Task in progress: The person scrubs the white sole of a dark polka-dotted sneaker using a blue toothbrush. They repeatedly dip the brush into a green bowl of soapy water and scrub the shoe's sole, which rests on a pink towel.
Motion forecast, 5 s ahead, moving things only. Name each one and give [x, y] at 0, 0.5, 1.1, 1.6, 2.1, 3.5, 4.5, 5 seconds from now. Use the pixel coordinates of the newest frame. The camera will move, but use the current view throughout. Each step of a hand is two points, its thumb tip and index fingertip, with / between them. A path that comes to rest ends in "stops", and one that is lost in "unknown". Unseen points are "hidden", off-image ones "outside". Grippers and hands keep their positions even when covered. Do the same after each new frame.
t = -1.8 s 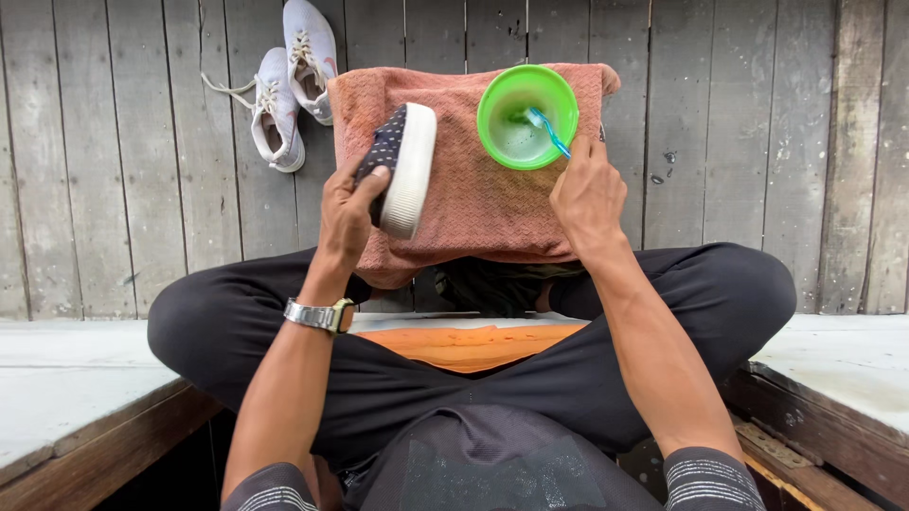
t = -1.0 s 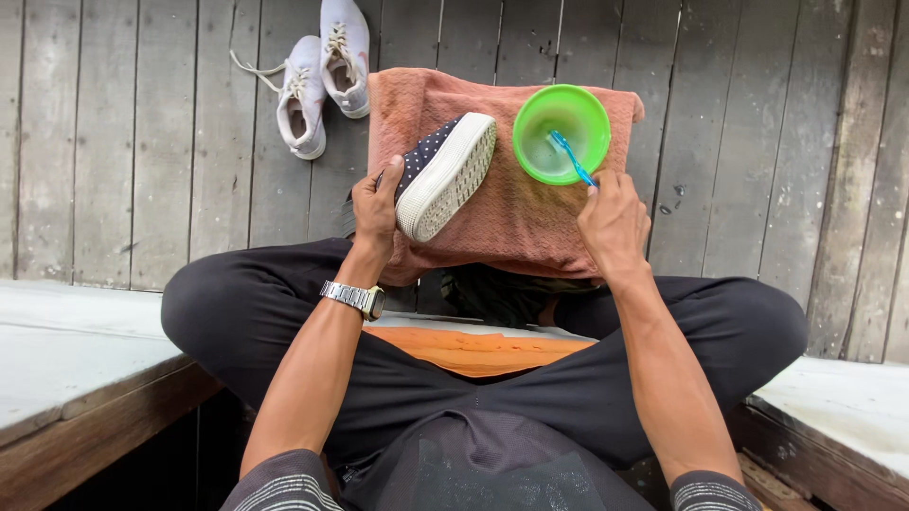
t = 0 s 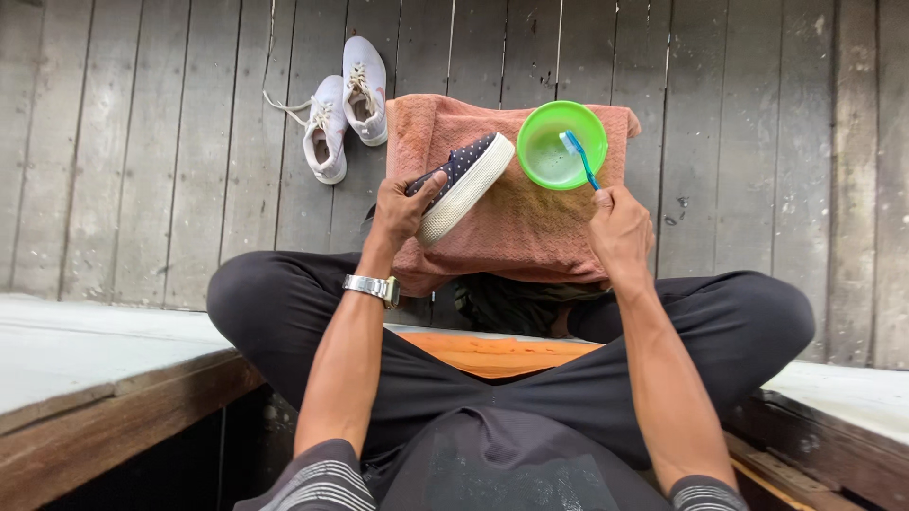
dark polka-dotted sneaker: [460, 185] [457, 189] [455, 189] [453, 190] [454, 192] [455, 196] [450, 202] [448, 200]
blue toothbrush: [585, 165] [522, 191] [499, 204] [494, 203] [509, 187] [496, 199] [514, 174] [500, 182]
left hand: [446, 181]/[434, 199] [420, 191]/[417, 194] [425, 196]/[426, 197] [426, 197]/[428, 196] [426, 199]/[430, 196] [447, 184]/[445, 186] [440, 188]/[442, 194] [438, 186]/[438, 194]
right hand: [606, 192]/[594, 198] [548, 210]/[543, 215] [517, 220]/[522, 222] [520, 217]/[525, 220] [525, 210]/[528, 213] [520, 207]/[534, 211] [535, 194]/[535, 204] [523, 197]/[528, 202]

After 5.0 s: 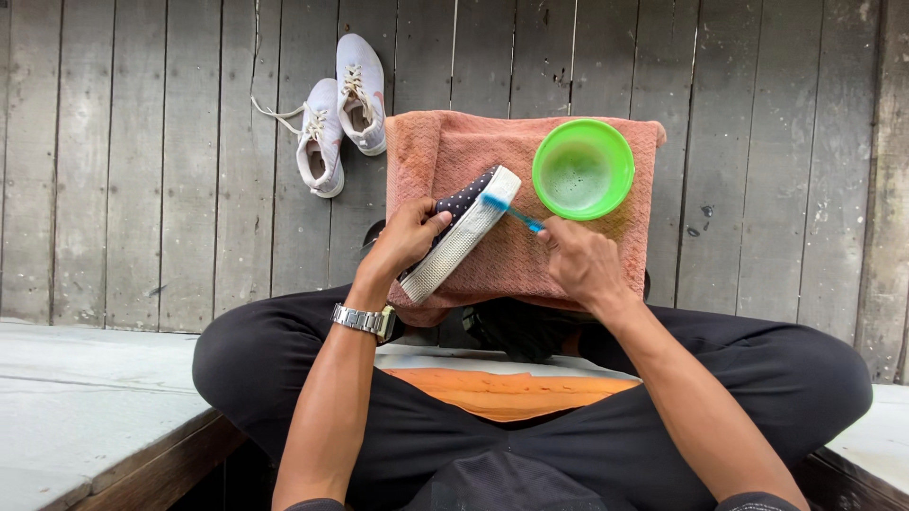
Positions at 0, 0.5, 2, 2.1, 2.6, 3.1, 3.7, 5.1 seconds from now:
dark polka-dotted sneaker: [456, 231] [458, 232] [465, 228] [468, 225] [469, 224] stops
blue toothbrush: [514, 214] [522, 211] [512, 225] [517, 218] [504, 239] [504, 257] [494, 267] [495, 271]
left hand: [445, 216]/[445, 224] [449, 217]/[449, 222] [454, 217]/[455, 226] [459, 215]/[460, 224] [459, 222]/[460, 228] [459, 218]/[463, 223] [459, 213]/[459, 232] [461, 216]/[467, 230]
right hand: [541, 233]/[545, 235] [559, 222]/[555, 234] [541, 249]/[543, 246] [546, 243]/[550, 242] [536, 258]/[538, 260] [545, 269]/[540, 267] [532, 276]/[536, 272] [541, 278]/[535, 271]

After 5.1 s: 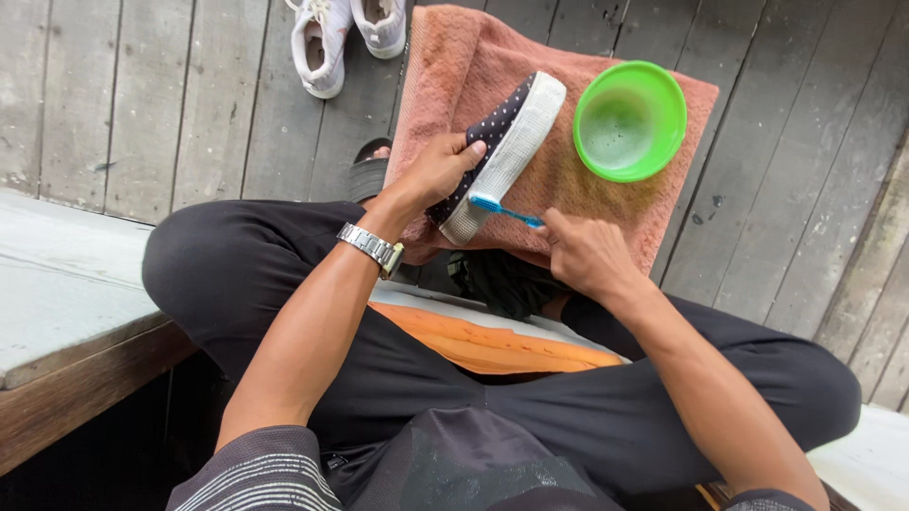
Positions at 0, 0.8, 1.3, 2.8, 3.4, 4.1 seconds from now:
dark polka-dotted sneaker: [498, 156] [502, 148] [512, 139] [510, 146] stops
blue toothbrush: [510, 214] [528, 192] [540, 177] [530, 200] [524, 219] [525, 215]
right hand: [559, 232]/[554, 223] [569, 207]/[573, 209] [576, 194]/[582, 205] [563, 213]/[569, 230] stops

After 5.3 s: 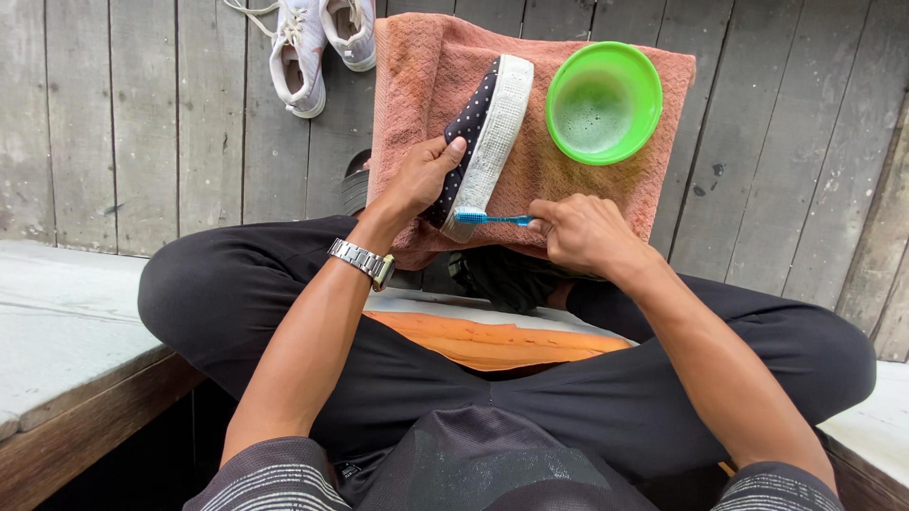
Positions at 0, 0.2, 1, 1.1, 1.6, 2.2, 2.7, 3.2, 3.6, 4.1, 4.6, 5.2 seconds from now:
dark polka-dotted sneaker: [483, 146] [482, 146] [483, 148] [482, 149] [482, 148] [475, 167] stops
blue toothbrush: [498, 220] [499, 210] [509, 206] [512, 203] [515, 194] [527, 178] [527, 179] [533, 174] [546, 143] [545, 141] [548, 134] [558, 110]
left hand: [463, 144]/[470, 162] [460, 144]/[467, 163] [461, 145]/[468, 162] [460, 145]/[466, 165] [464, 142]/[470, 163] [467, 156]/[470, 174] [480, 148]/[484, 156] [473, 147]/[472, 175] [475, 146]/[473, 177] [463, 148]/[457, 178] stops
right hand: [536, 215]/[544, 226] [534, 219]/[544, 228] [554, 204]/[555, 214] [557, 205]/[554, 219] [561, 198]/[558, 215] [571, 185]/[568, 204] [578, 183]/[567, 201] [579, 174]/[575, 198] [584, 164]/[586, 182] [585, 164]/[581, 180] [581, 148]/[584, 173] [592, 130]/[592, 161]

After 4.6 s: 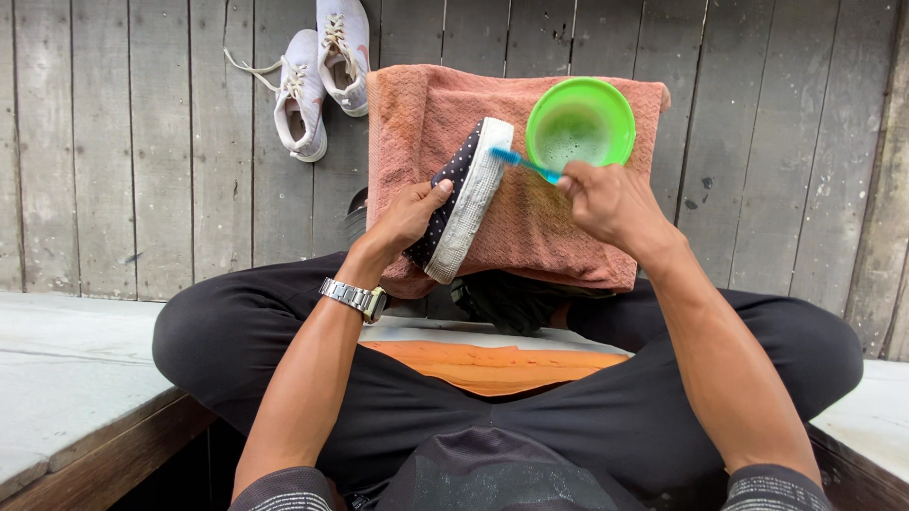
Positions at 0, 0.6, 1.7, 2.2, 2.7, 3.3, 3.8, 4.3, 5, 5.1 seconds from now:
blue toothbrush: [528, 166] [536, 143] [542, 151] [552, 144] [568, 135] [561, 136] [535, 157] [509, 190] [510, 189] [501, 208]
left hand: [456, 186]/[450, 218] [448, 187]/[448, 212] [416, 178]/[425, 193] [423, 182]/[433, 195] [425, 181]/[437, 191] [440, 177]/[451, 189] [454, 178]/[464, 192] [448, 167]/[453, 194] stops
right hand: [560, 177]/[566, 199] [569, 159]/[573, 187] [578, 170]/[577, 189] [585, 173]/[584, 182] [594, 164]/[595, 179] [586, 165]/[591, 180] [560, 174]/[569, 192] [548, 190]/[554, 205] [547, 210]/[554, 212] [542, 209]/[552, 215]

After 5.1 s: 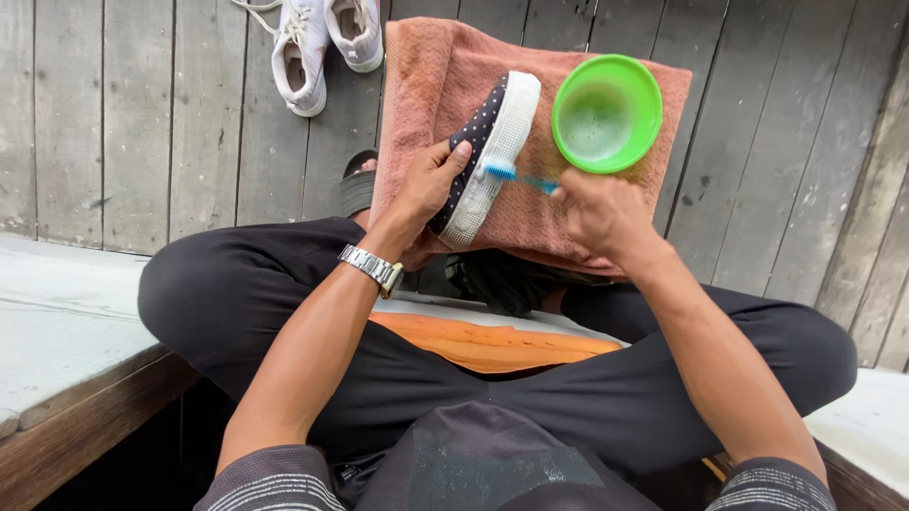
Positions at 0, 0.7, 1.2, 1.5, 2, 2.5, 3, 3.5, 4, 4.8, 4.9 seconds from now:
blue toothbrush: [523, 179] [510, 199] [511, 204] [517, 179] [525, 167] [517, 183] [510, 203] [500, 210] [507, 205] [516, 192] [496, 221]
left hand: [466, 137]/[468, 159] [464, 157]/[460, 176] [472, 148]/[469, 167] [470, 140]/[472, 151] [467, 134]/[474, 145] [471, 137]/[476, 146] [481, 136]/[484, 143] [480, 137]/[483, 143] [475, 131]/[480, 149] stops
right hand: [567, 185]/[575, 192] [537, 211]/[555, 211] [537, 208]/[554, 216] [541, 190]/[555, 202] [544, 187]/[556, 195] [535, 199]/[549, 208] [535, 212]/[547, 221] [527, 216]/[538, 227] [532, 207]/[544, 217] [541, 206]/[549, 216] [524, 221]/[533, 234]

